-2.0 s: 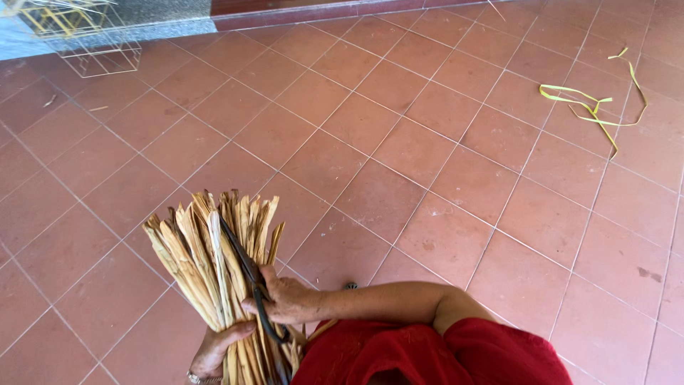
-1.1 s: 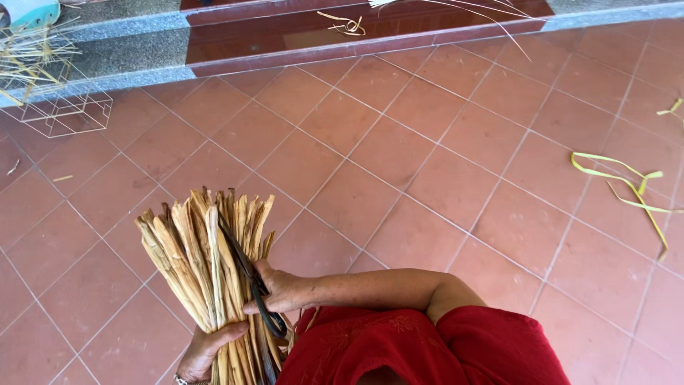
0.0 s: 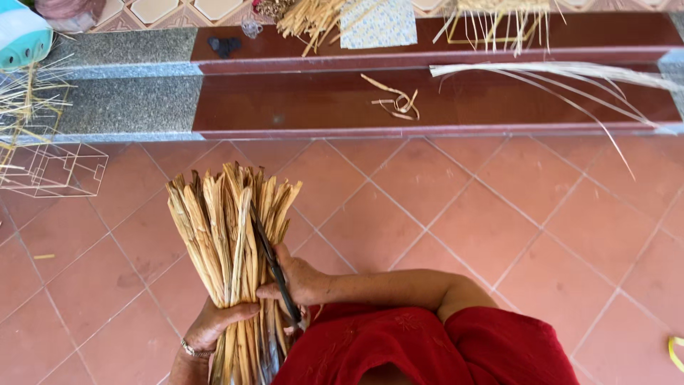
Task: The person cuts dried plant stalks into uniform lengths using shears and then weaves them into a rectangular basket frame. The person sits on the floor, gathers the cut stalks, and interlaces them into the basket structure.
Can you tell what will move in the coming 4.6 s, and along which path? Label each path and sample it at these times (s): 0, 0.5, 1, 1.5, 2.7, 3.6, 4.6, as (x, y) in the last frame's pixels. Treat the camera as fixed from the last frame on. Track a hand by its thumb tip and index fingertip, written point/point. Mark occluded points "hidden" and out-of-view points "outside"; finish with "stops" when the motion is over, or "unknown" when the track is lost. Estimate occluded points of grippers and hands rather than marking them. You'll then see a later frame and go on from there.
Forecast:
bundle of dried stalks: (237, 267) (246, 109) outside outside (319, 4) stops
black shears: (276, 269) (274, 108) outside outside (341, 6) (328, 56) (347, 52)
curled stalk scrap: (395, 99) (395, 99) (395, 99) (395, 99) (395, 99) (399, 100) (357, 48)
left hand: (253, 309)/(251, 282) (261, 124)/(262, 119) outside outside (341, 10)/(345, 16) (336, 56)/(333, 57) (354, 48)/(353, 54)
right hand: (258, 295)/(265, 247) (269, 111)/(271, 97) outside outside (340, 7)/outside (391, 111)/(404, 93) (354, 51)/(353, 50)

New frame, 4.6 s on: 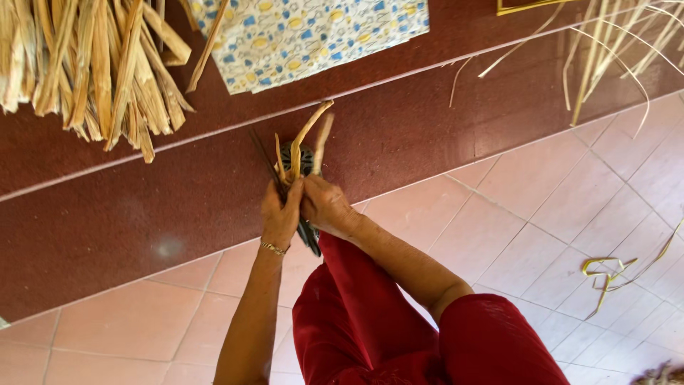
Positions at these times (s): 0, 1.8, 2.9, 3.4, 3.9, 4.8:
black shears: (284, 192) outside (269, 341) (245, 354) (239, 353) (351, 241)
curled stalk scrap: (299, 155) (198, 379) (249, 357) (230, 353) (235, 343) (337, 236)
partly woven rectangular basket frame: (598, 21) (156, 8) (130, 334) (161, 302) (153, 332) (271, 270)
left hand: (299, 182)/(293, 176) (188, 380)/(191, 379) (254, 342)/(256, 343) (231, 350)/(232, 345) (229, 346)/(231, 343) (338, 251)/(336, 248)
right hand: (302, 194)/(301, 192) outside (153, 253)/(169, 274) (258, 117)/(237, 127) (237, 78)/(236, 94) (222, 196)/(213, 217)

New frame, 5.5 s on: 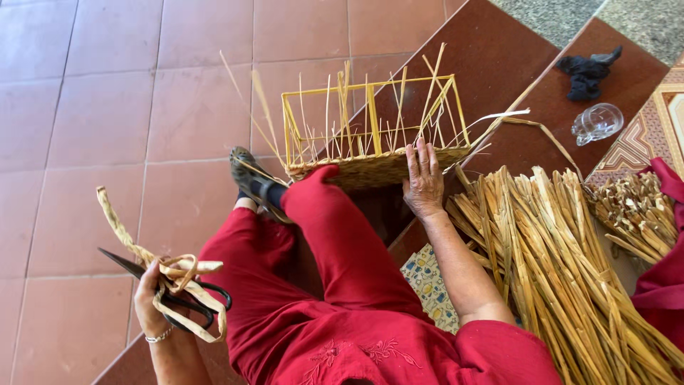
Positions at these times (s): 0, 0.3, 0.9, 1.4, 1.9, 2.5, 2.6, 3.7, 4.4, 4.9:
black shears: (166, 287) (167, 286) (152, 307) (197, 309) (199, 315) (210, 316) (212, 316) (299, 154) (476, 292) (451, 301)
curled stalk scrap: (176, 273) (173, 270) (161, 291) (213, 296) (217, 305) (213, 298) (227, 304) hidden hidden hidden
partly woven rectangular basket frame: (372, 134) (374, 139) (372, 134) (365, 131) (370, 135) (370, 132) (371, 134) (378, 123) (403, 128) (381, 134)
left hand: (152, 263)/(168, 262) (158, 263)/(187, 261) (136, 285)/(159, 274) (202, 292)/(201, 293) (209, 302)/(205, 305) (222, 307)/(207, 316) (230, 302)/(212, 317) (302, 162)/(307, 166) (352, 153)/(356, 150) (317, 162)/(320, 162)
right hand: (410, 177)/(410, 145) (410, 177)/(410, 145) (424, 146)/(408, 131) (418, 153)/(412, 139) (419, 155)/(415, 141) (418, 156)/(416, 140) (419, 154)/(417, 139) (375, 212)/(366, 194) (467, 308)/(481, 299) (445, 322)/(460, 313)

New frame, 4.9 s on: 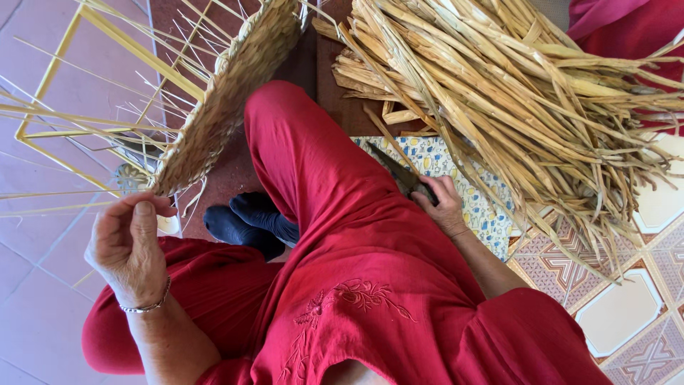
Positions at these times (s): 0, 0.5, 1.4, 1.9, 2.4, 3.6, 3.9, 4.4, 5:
partly woven rectangular basket frame: (176, 96) (169, 91) (135, 98) (153, 92) (140, 99) (114, 110) (106, 117) (137, 100) (147, 86)
single dried stalk: hidden (438, 125) (191, 204) (231, 165) (207, 163) (206, 177) (124, 167) (202, 159) (235, 174)
left hand: (144, 204)/(148, 199) (96, 215)/(102, 214) (131, 212)/(124, 203) (142, 182)/(142, 167) (142, 189)/(141, 178) (119, 201)/(101, 201) (136, 199)/(110, 195) (132, 186)/(125, 194) (143, 164)/(131, 162)
right hand: (415, 195)/(423, 178) (429, 131)/(436, 126) (204, 200)/(198, 200) (143, 198)/(125, 186) (149, 203)/(139, 194) (131, 200)/(119, 199) (133, 192)/(105, 194) (140, 165)/(144, 168) (219, 183)/(183, 154)

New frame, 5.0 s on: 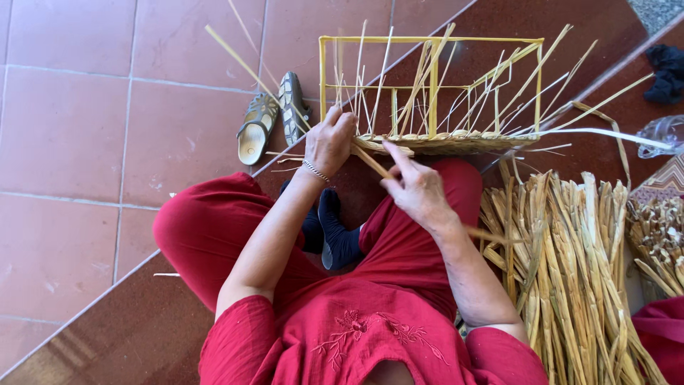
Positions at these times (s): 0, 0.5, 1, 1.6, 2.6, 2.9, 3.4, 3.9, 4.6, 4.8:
partly woven rectangular basket frame: (430, 102) (432, 102) (433, 96) (432, 96) (434, 93) (433, 94) (429, 102) (443, 97) (439, 99) (434, 99)
single dried stalk: (401, 187) (474, 165) (471, 157) (462, 184) (470, 178) (458, 179) (427, 194) (439, 192) (460, 170) (456, 170)
single dried stalk: hidden hidden hidden hidden hidden hidden hidden (558, 205) (397, 130) (386, 130)
left hand: (354, 124)/(354, 117) (365, 156)/(357, 147) (357, 142)/(352, 137) (360, 129)/(364, 117) (372, 139)/(371, 133) (374, 122)/(368, 117) (372, 121)/(369, 110) (378, 125)/(380, 119) (371, 143)/(370, 143) (374, 136)/(372, 133)
right hand: (383, 181)/(390, 146) (396, 136)/(404, 138) (376, 129)/(396, 131) (391, 159)/(401, 149) (387, 132)/(405, 134) (387, 134)/(400, 141) (473, 249)/(477, 259) (549, 189)/(557, 191) (384, 135)/(397, 135) (381, 134)/(397, 135)

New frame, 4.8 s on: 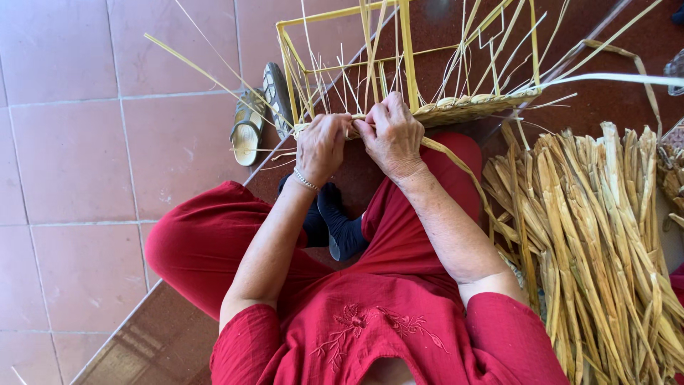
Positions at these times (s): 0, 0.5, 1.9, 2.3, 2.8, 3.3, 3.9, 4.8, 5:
single dried stalk: (444, 150) (403, 148) (389, 138) (416, 179) (418, 177) (467, 150) (383, 142) (411, 140) (418, 140)
single dried stalk: (361, 118) (392, 127) (468, 131) (427, 168) (441, 145) (468, 138) (470, 135) (494, 135) (424, 134)
single dried stalk: hidden hidden hidden hidden (513, 185) (456, 132) (395, 121) (394, 119) (403, 114)
left hand: (349, 127)/(346, 125) (354, 116)/(360, 104) (361, 110)/(355, 109) (366, 105)/(358, 102) (366, 114)/(365, 110) (363, 131)/(364, 129) (363, 107)/(344, 75) (378, 123)/(383, 109) (379, 129)/(376, 119)
right hand: (357, 122)/(374, 122) (392, 148)/(397, 141) (385, 123)/(405, 128) (461, 211)/(464, 222) (507, 157)/(514, 153) (380, 121)/(390, 117) (380, 149)/(403, 128) (409, 125)/(409, 116) (419, 108)/(431, 115)

